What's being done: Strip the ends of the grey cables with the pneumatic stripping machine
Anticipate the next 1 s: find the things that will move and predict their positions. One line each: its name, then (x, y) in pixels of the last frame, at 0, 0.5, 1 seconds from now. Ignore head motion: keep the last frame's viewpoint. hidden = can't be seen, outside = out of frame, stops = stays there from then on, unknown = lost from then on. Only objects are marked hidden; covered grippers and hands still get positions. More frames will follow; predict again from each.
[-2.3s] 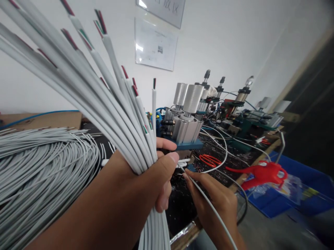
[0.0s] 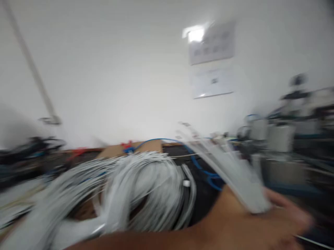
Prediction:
bundle of grey cables: (248, 191) (256, 198) (265, 207)

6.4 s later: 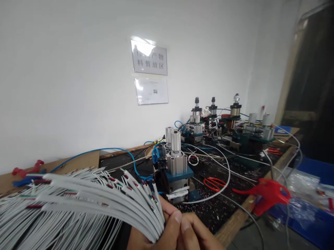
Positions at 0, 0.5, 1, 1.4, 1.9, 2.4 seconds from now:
bundle of grey cables: hidden hidden (142, 197) (146, 200) (146, 203) (149, 205)
single grey cable: hidden hidden (205, 236) (196, 231) (196, 239) (195, 239)

